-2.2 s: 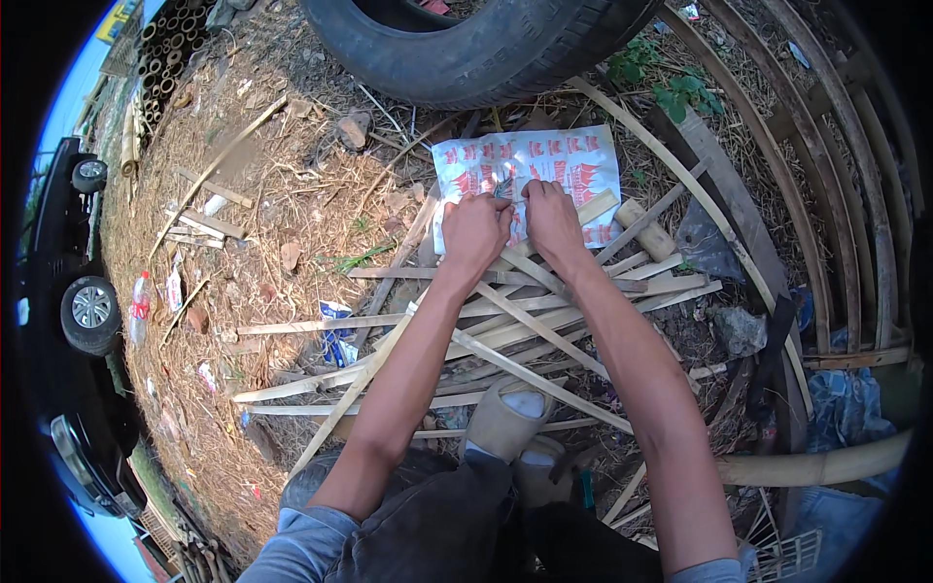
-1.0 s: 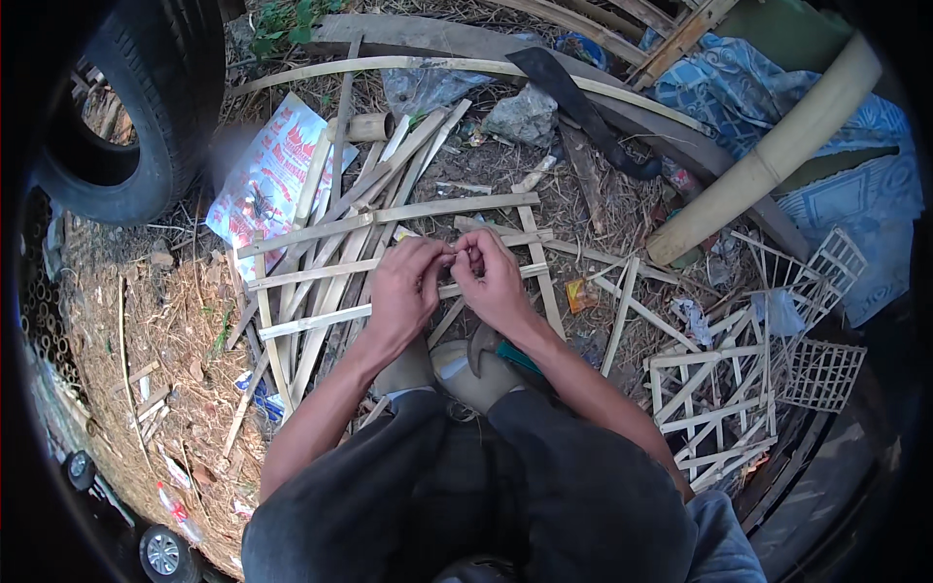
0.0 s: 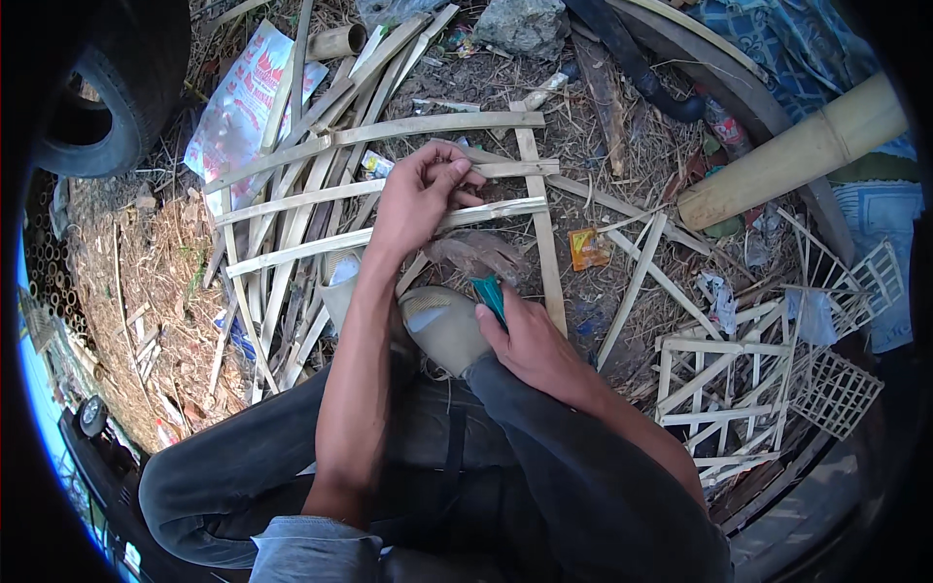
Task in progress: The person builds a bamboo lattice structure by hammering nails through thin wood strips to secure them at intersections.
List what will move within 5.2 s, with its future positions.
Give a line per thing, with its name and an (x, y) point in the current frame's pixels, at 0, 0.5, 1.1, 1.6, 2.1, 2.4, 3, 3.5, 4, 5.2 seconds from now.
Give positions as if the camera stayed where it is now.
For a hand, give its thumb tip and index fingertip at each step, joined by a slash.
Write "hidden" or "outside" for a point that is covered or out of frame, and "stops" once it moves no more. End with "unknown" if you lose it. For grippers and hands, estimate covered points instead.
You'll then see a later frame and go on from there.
claw hammer with teal and black handle: (490, 291) (696, 229) (615, 224) (634, 234) (624, 212) (619, 251) (611, 258) (605, 222) (605, 260) (624, 243)
partly built bamboo lattice frame: (386, 187) (386, 187) (409, 175) (415, 174) (410, 173) (409, 177) (410, 184) (415, 168) (411, 194) (423, 174)
left hand: (465, 168)/(470, 170) (526, 190)/(524, 185) (575, 187)/(571, 181) (551, 204)/(555, 201) (550, 205)/(550, 194) (526, 219)/(523, 203) (523, 214)/(519, 201) (524, 179)/(517, 167) (530, 218)/(524, 204) (558, 242)/(568, 219)
right hand: (482, 314)/(494, 312) (661, 239)/(647, 254) (567, 232)/(586, 242) (581, 228)/(607, 246) (580, 215)/(596, 228) (584, 251)/(595, 260) (584, 253)/(589, 257) (589, 217)/(593, 220) (589, 259)/(594, 259) (602, 240)/(601, 245)

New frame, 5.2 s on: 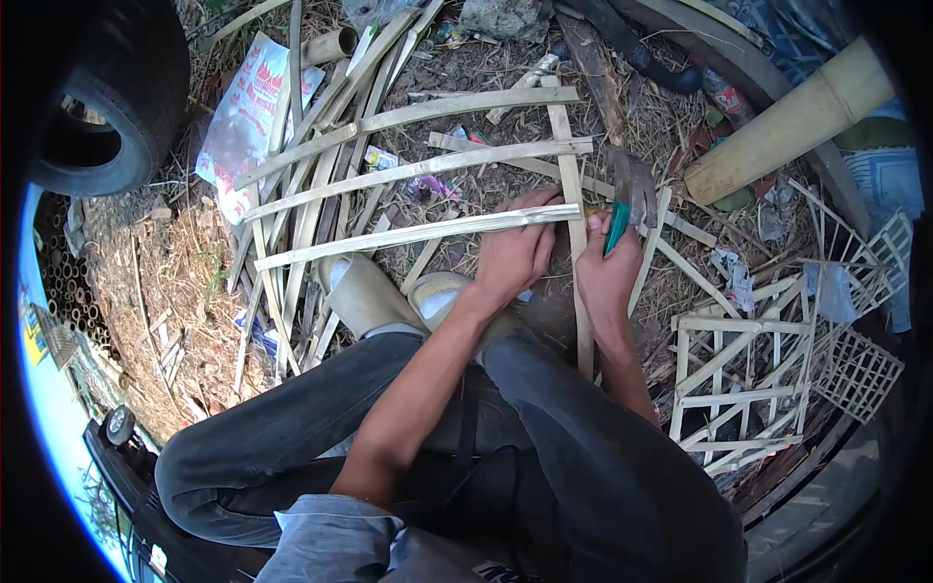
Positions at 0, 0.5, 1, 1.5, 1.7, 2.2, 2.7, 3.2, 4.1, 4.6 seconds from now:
claw hammer with teal and black handle: (620, 219) (601, 218) (607, 183) (612, 186) (612, 193) (626, 190) (638, 227) (627, 240) (626, 232) (633, 230)
partly built bamboo lattice frame: (415, 168) (394, 178) (397, 136) (403, 139) (401, 138) (408, 136) (421, 165) (420, 173) (410, 177) (413, 176)
grey rock: (504, 17) (504, 17) (504, 17) (506, 1) (496, 31) (537, 190) (571, 210) (562, 208) (549, 198) (549, 198)
left hand: (552, 223)/(561, 199) (544, 227)/(521, 167) (543, 141)/(508, 88) (514, 10)/outside (535, 63)/(466, 17) (575, 214)/(506, 157) (590, 230)/(552, 181) (586, 225)/(540, 182) (499, 213)/(508, 192) (497, 228)/(533, 197)
right hand: (596, 217)/(597, 223) (580, 230)/(591, 221) (584, 180)/(593, 176) (587, 174)/(595, 180) (591, 175)/(599, 177) (601, 173)/(609, 179) (613, 219)/(613, 229) (603, 232)/(602, 236) stops

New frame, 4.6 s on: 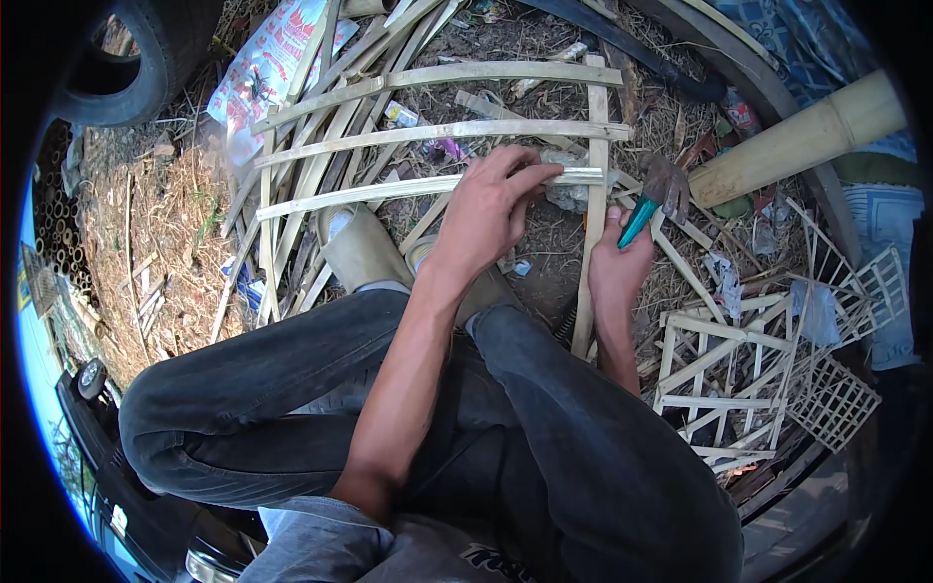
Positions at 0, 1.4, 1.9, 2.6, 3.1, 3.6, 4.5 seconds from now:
claw hammer with teal and black handle: (641, 217) (624, 215) (615, 221) (608, 220) (616, 227) (622, 218) (619, 190)
partly built bamboo lattice frame: (437, 131) (421, 140) (411, 146) (379, 140) (379, 158) (379, 149) (369, 134)
grey rock: (571, 184) (571, 184) (571, 184) (571, 184) (571, 184) (571, 184) (548, 158)
left hand: (514, 193)/(554, 166) (327, 162)/(309, 125) (236, 308)/(239, 320) (249, 302)/(244, 306) (260, 307)/(251, 310) (419, 282)/(405, 227) (536, 194)/(529, 122)
right hand: (611, 209)/(610, 217) (598, 209)/(598, 224) (589, 206)/(587, 220) (586, 206)/(589, 213) (593, 212)/(594, 233) (599, 205)/(600, 209) (596, 179)/(596, 187)

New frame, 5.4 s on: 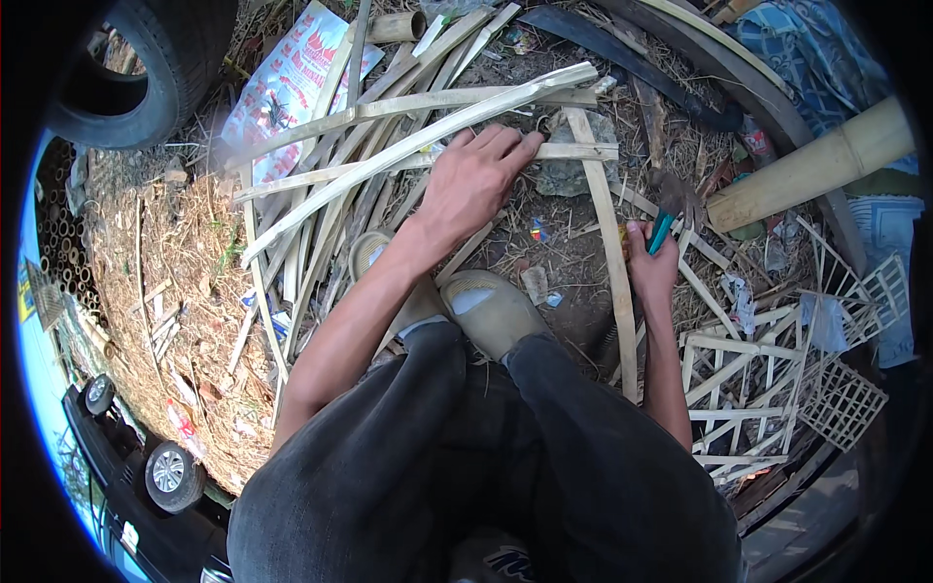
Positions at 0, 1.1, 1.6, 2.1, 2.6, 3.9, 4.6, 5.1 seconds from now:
claw hammer with teal and black handle: (662, 229) (661, 256) (674, 256) (671, 255) (668, 257) (673, 246) (695, 254) (659, 249)
partly built bamboo lattice frame: (423, 160) (440, 126) (435, 137) (441, 139) (440, 147) (436, 139) (438, 114) (426, 134)
grey rock: (574, 157) (574, 157) (574, 157) (574, 157) (574, 157) (558, 203) (585, 200) (591, 197)
left hand: (509, 169)/(536, 132) (264, 238)/(269, 259) (278, 276)/(288, 311) (292, 278)/(302, 318) (315, 276)/(300, 259) (555, 248)/(537, 168) (595, 238)/(561, 179) (596, 211)/(560, 183)
right hand: (632, 219)/(641, 238) (632, 253)/(626, 259) (652, 249)/(650, 258) (648, 245)/(647, 254) (647, 249)/(644, 256) (649, 237)/(646, 247) (663, 243)/(660, 249) (630, 240)/(628, 247)

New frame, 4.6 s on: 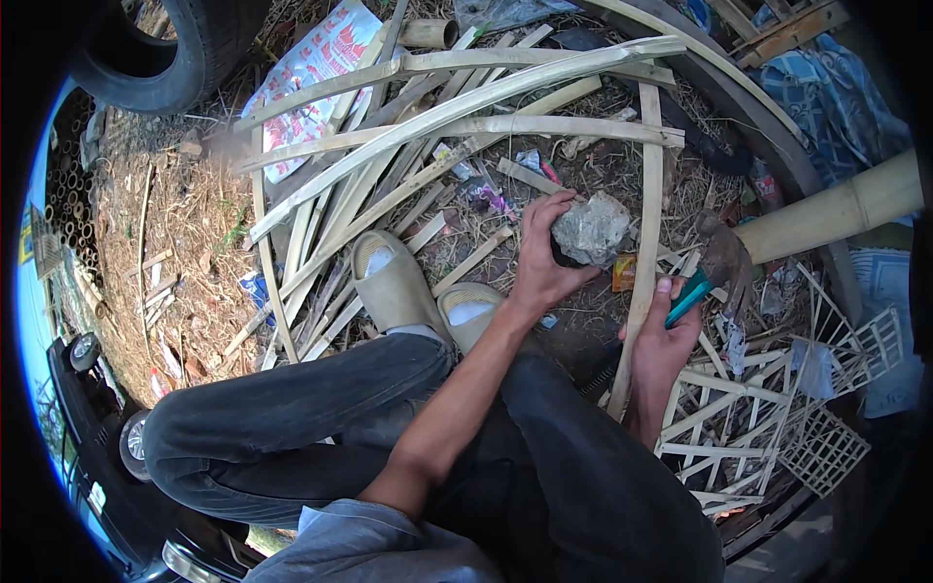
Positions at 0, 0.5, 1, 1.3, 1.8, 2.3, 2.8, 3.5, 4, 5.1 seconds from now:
claw hammer with teal and black handle: (692, 293) (658, 285) (655, 289) (654, 285) (654, 281) (655, 280) (656, 282) (662, 283) (675, 289) (663, 177)
partly built bamboo lattice frame: (459, 127) (445, 145) (446, 145) (446, 143) (453, 136) (455, 137) (449, 139) (456, 138) (460, 138) (443, 156)
left hand: (597, 266)/(571, 206) (601, 240)/(569, 210) (547, 208)/(500, 172) (567, 128)/(592, 81) (553, 196)/(569, 178) (532, 218)/(577, 189) (559, 227)/(579, 199) (588, 222)/(592, 203) (577, 224)/(591, 207) (575, 219)/(593, 203)
right hand: (663, 279)/(659, 285) (631, 272)/(628, 279) (633, 278)/(631, 281) (632, 270)/(631, 276) (633, 270)/(630, 275) (631, 269)/(629, 274) (632, 270)/(631, 276) (638, 273)/(637, 280) (654, 271)/(654, 284) (628, 191)/(655, 190)

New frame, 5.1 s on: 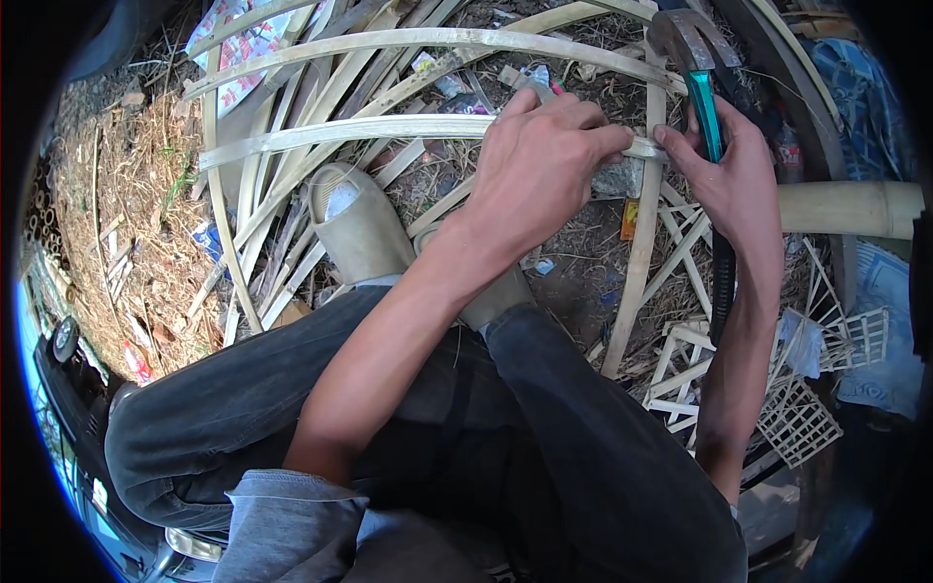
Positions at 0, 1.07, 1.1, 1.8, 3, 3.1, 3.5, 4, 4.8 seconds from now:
claw hammer with teal and black handle: (706, 124) (730, 156) (729, 154) (723, 157) (724, 162) (727, 163) (733, 177) (718, 188) (689, 222)
partly built bamboo lattice frame: (430, 66) (459, 48) (458, 45) (474, 42) (450, 44) (453, 46) (460, 48) (455, 40) (448, 46)
small metal nail: hidden hidden hidden (658, 144) (663, 148) (665, 149) (672, 151) (670, 151) (671, 166)
left hand: (596, 154)/(621, 138) (643, 157)/(633, 139) (650, 155)/(639, 138) (639, 143)/(635, 131) (655, 154)/(651, 144) (657, 156)/(651, 142) (658, 157)/(653, 147) (653, 155)/(655, 142) (662, 171)/(662, 157)
right hand: (663, 132)/(693, 136) (668, 142)/(701, 160) (668, 142)/(701, 159) (663, 143)/(696, 164) (669, 141)/(690, 159) (671, 140)/(691, 160) (706, 150)/(697, 177) (674, 153)/(683, 189) (637, 205)/(660, 223)

